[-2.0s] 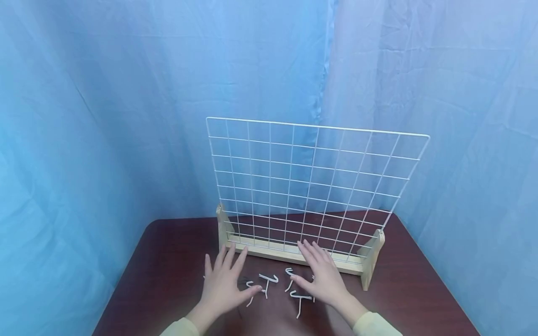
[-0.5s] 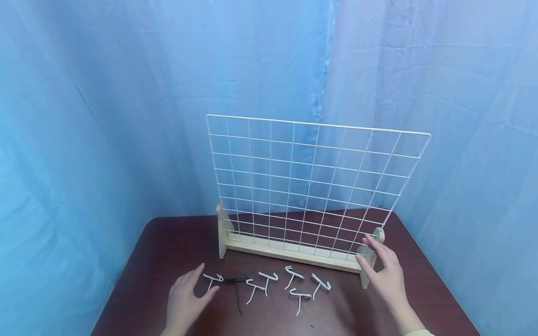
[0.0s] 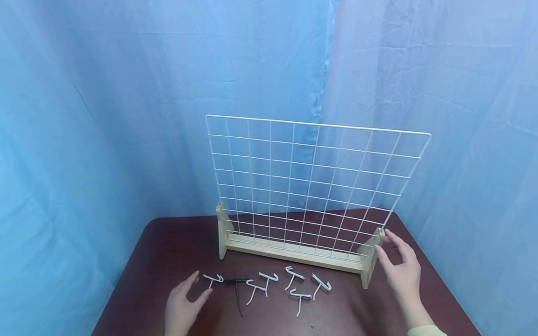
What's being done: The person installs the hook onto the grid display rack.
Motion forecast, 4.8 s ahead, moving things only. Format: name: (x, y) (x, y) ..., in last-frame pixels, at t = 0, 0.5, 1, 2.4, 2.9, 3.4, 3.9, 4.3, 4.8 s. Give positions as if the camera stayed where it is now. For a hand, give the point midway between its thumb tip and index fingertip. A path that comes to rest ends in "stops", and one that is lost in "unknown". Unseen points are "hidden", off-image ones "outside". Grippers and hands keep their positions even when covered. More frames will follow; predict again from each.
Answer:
right hand: (384, 238) (392, 230) (388, 226) stops

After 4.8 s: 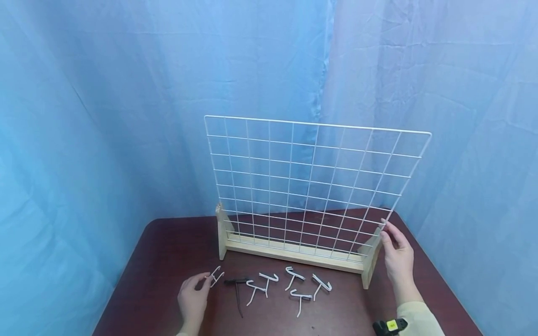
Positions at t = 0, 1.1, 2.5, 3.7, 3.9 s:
white metal hook: (216, 276) (232, 259) (248, 226) (240, 188) (239, 184)
left hand: (215, 274) (231, 255) (245, 225) (238, 188) (237, 184)

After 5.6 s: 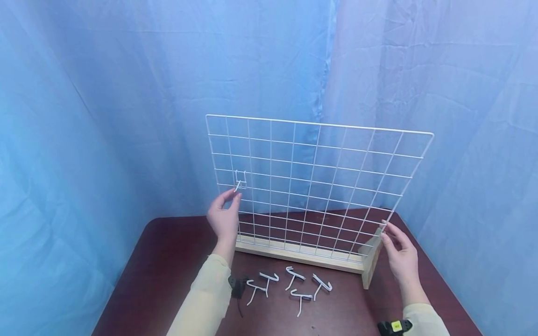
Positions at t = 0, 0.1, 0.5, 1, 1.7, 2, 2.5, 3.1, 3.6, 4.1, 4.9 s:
left hand: (242, 191) (242, 194) (243, 207) (244, 226) (245, 251) (247, 260) (246, 270) (252, 282) (259, 293) stops

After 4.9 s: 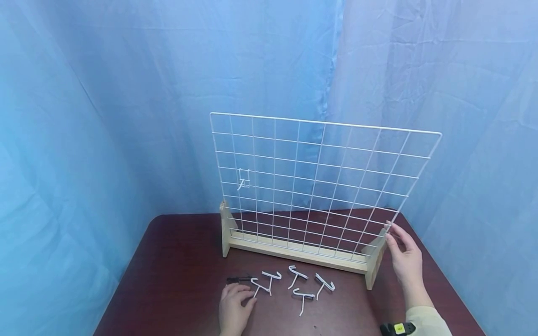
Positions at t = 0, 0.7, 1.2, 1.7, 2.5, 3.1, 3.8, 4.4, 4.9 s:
white metal hook: (259, 287) (259, 289) (260, 286) (258, 282) (259, 260) (260, 245) (262, 228) (262, 211) (262, 195)
left hand: (259, 294) (256, 290) (257, 283) (254, 279) (253, 259) (254, 244) (256, 228) (255, 211) (255, 196)

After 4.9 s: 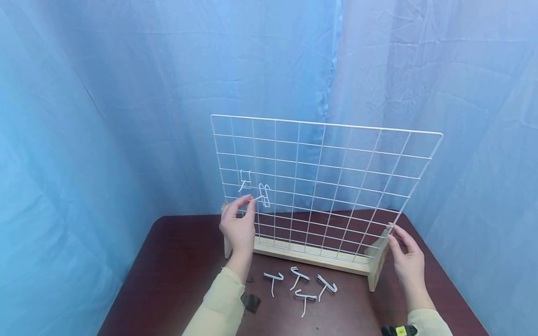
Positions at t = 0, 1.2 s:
white metal hook: (263, 196) (264, 179)
left hand: (256, 197) (260, 179)

